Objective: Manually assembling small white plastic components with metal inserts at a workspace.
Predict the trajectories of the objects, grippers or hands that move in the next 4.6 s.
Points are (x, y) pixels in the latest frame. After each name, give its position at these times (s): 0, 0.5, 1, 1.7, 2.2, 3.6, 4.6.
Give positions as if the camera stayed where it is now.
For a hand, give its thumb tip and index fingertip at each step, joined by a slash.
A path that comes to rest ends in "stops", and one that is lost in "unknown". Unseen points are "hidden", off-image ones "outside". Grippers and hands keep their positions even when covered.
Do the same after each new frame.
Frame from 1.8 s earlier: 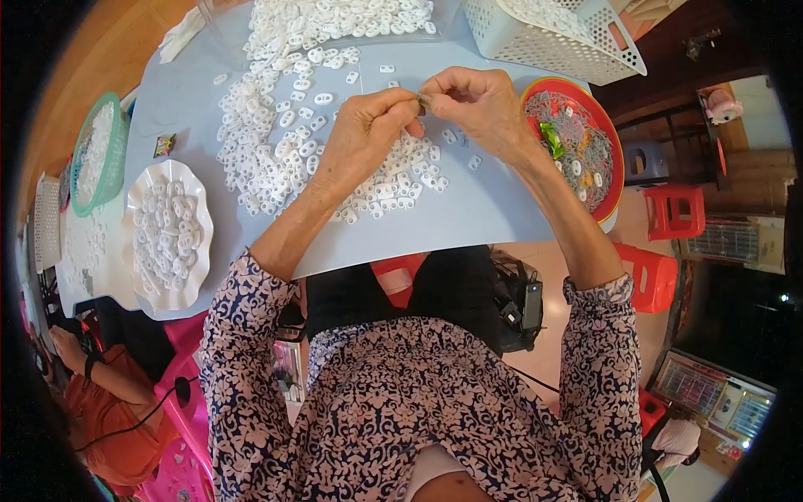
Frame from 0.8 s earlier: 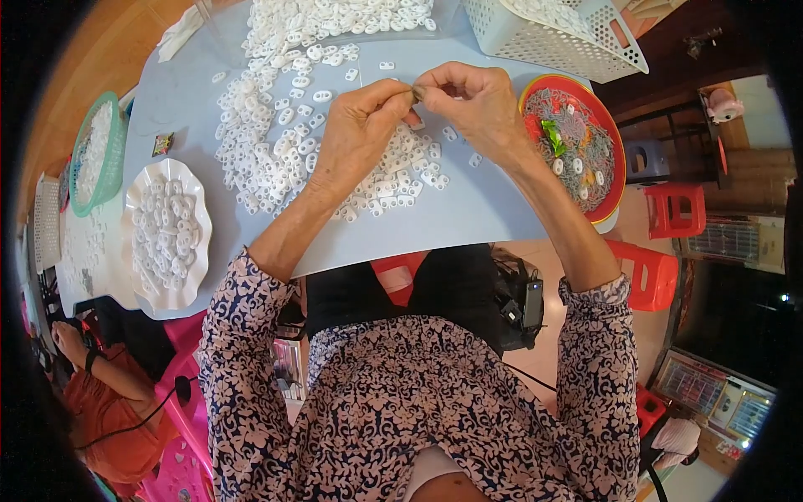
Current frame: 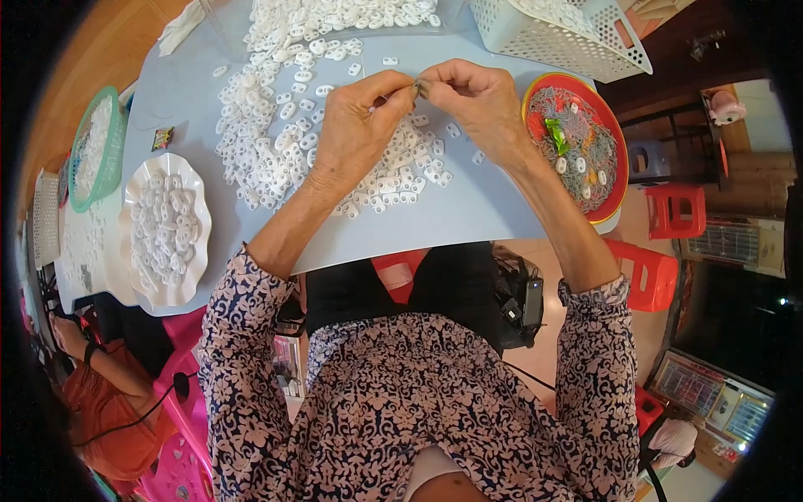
small white plastic slider insert: hidden hidden hidden hidden hidden (357, 70) (376, 96)
tiny metal spring: (418, 85) (418, 87) (423, 82) (427, 67) (434, 71) (381, 75) (386, 93)
left hand: (408, 93)/(414, 91) (406, 90)/(415, 96) (387, 75)/(400, 93) (383, 58)/(387, 69) (386, 81)/(387, 78) (346, 74)/(358, 75) (370, 92)/(381, 96)
right hand: (428, 90)/(421, 87) (427, 91)/(422, 88) (434, 91)/(434, 83) (433, 71)/(427, 71) (439, 76)/(435, 76) (389, 79)/(389, 77) (392, 91)/(389, 73)

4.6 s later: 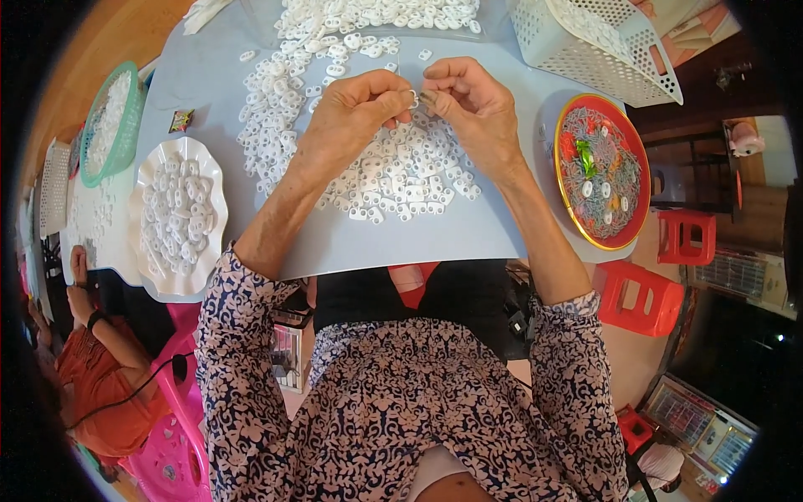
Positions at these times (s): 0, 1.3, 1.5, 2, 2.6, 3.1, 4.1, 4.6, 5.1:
small white plastic slider insert: (412, 99) (417, 99) (420, 97) (419, 99) (418, 92) (442, 80) (442, 75) (434, 86) (433, 84)
white oval two-hole plastic shell: hidden hidden hidden hidden hidden hidden hidden (397, 79) (412, 87)
left hand: (407, 94)/(416, 99) (413, 99)/(421, 107) (418, 100)/(424, 107) (415, 104)/(422, 103) (413, 96)/(424, 100) (366, 74)/(370, 72) (358, 75)/(357, 65) (392, 81)/(394, 78) (406, 90)/(410, 86)
right hand: (428, 96)/(426, 76) (433, 93)/(425, 93) (428, 89)/(425, 97) (437, 89)/(430, 90) (430, 91)/(427, 97) (450, 78)/(442, 76) (448, 82)/(439, 77) (443, 85)/(433, 81) (443, 85)/(434, 78)

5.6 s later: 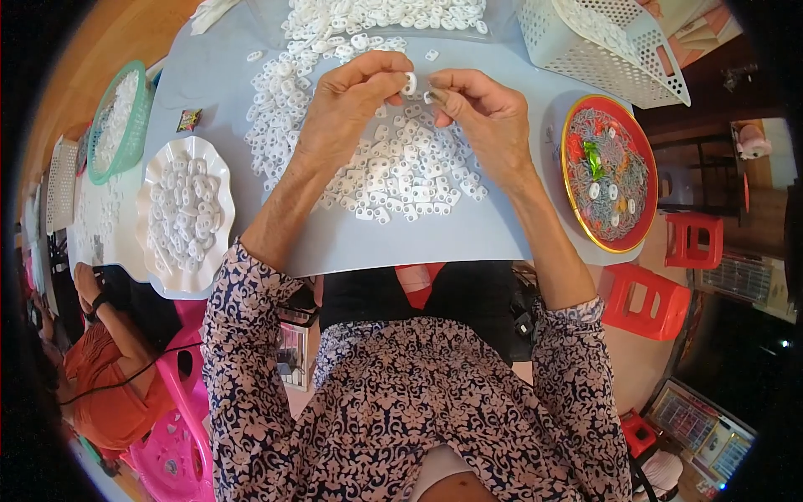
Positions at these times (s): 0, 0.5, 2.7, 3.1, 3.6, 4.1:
white oval two-hole plastic shell: (409, 84) (415, 92) (423, 88) (427, 96) (432, 100) (429, 88)
left hand: (401, 78)/(410, 74) (407, 82)/(414, 86) (409, 84)/(405, 107) (414, 90)/(407, 110) (418, 90)/(414, 113) (421, 97)/(412, 110)
right hand: (438, 93)/(431, 85) (432, 105)/(427, 84) (423, 109)/(423, 80) (421, 110)/(429, 90) (426, 110)/(435, 101) (435, 96)/(427, 86)

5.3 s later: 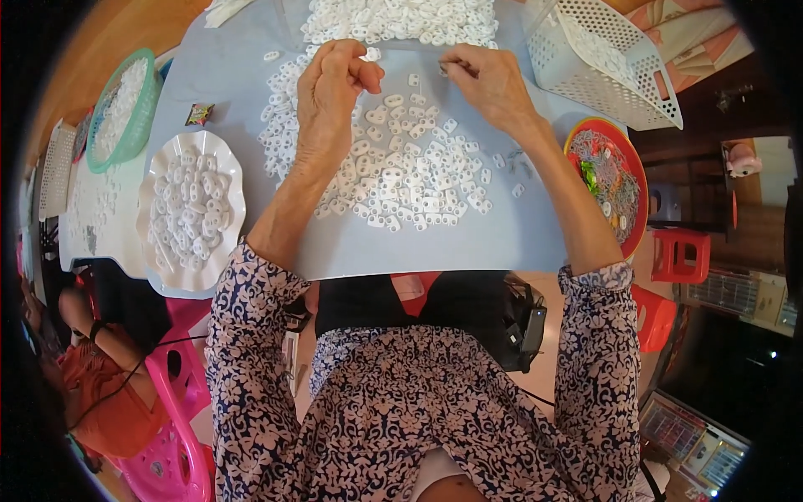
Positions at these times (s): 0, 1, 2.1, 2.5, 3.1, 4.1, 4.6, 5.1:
small white plastic slider insert: hidden hidden (414, 94) (409, 99) (417, 104) (436, 120) stops
left hand: (343, 50)/(365, 55) (399, 79)/(405, 86) (402, 91)/(412, 101) (400, 93)/(410, 101) (412, 104)/(420, 111) (426, 116)/(428, 126) stops
right hand: (446, 69)/(443, 62) (432, 86)/(425, 79) (494, 91)/(491, 92) (567, 137)/(565, 134) (515, 128)/(519, 126) (446, 106)/(440, 102) (450, 102)/(449, 91) (449, 97)/(454, 85)

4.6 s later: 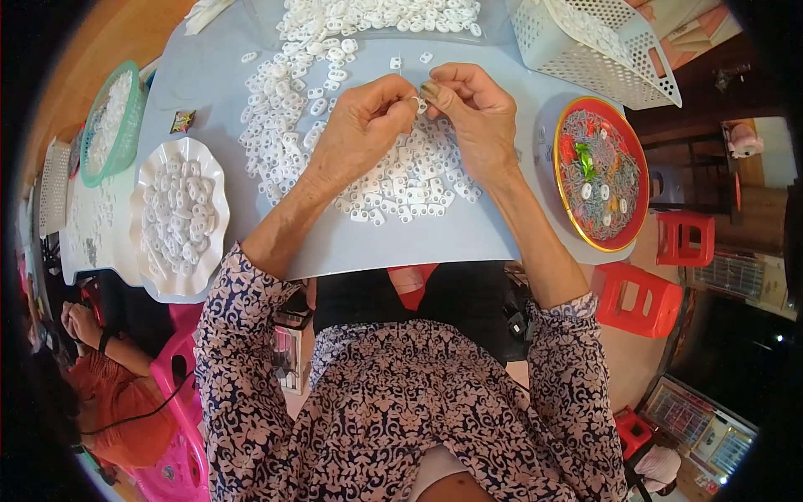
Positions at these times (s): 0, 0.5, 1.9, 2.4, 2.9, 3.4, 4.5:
small white plastic slider insert: (419, 105) (420, 103) (424, 103) (424, 104) (423, 102) (426, 103) (446, 76)
left hand: (411, 103)/(411, 116) (413, 102)/(414, 113) (415, 101)/(418, 113) (414, 103)/(416, 116) (414, 102)/(415, 113) (417, 106)/(415, 111) (367, 65)/(373, 60)
right hand: (432, 88)/(431, 76) (431, 83)/(435, 71) (437, 82)/(441, 67) (432, 86)/(438, 71) (432, 89)/(428, 84) (432, 84)/(434, 99) (452, 76)/(445, 74)

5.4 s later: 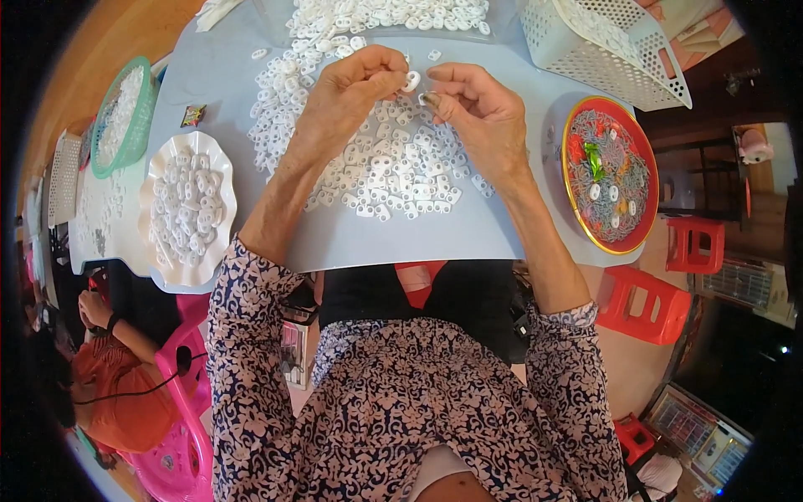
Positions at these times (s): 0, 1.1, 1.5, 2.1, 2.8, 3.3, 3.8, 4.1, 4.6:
white oval two-hole plastic shell: (410, 82) (421, 86) (421, 80) (413, 79) (415, 80) (427, 79) (425, 82) (431, 89) (436, 97)
left hand: (400, 74)/(408, 77) (411, 79)/(419, 79) (407, 79)/(417, 76) (407, 73)/(415, 66) (407, 73)/(418, 66) (406, 66)/(419, 72) (412, 77)/(415, 100) (419, 85)/(419, 105) (421, 87)/(419, 112)
right hand: (433, 99)/(430, 76) (434, 103)/(426, 78) (431, 102)/(425, 87) (435, 96)/(430, 82) (432, 102)/(433, 71) (436, 94)/(440, 68) (419, 111)/(426, 73) (421, 110)/(428, 79) (422, 113)/(436, 95)

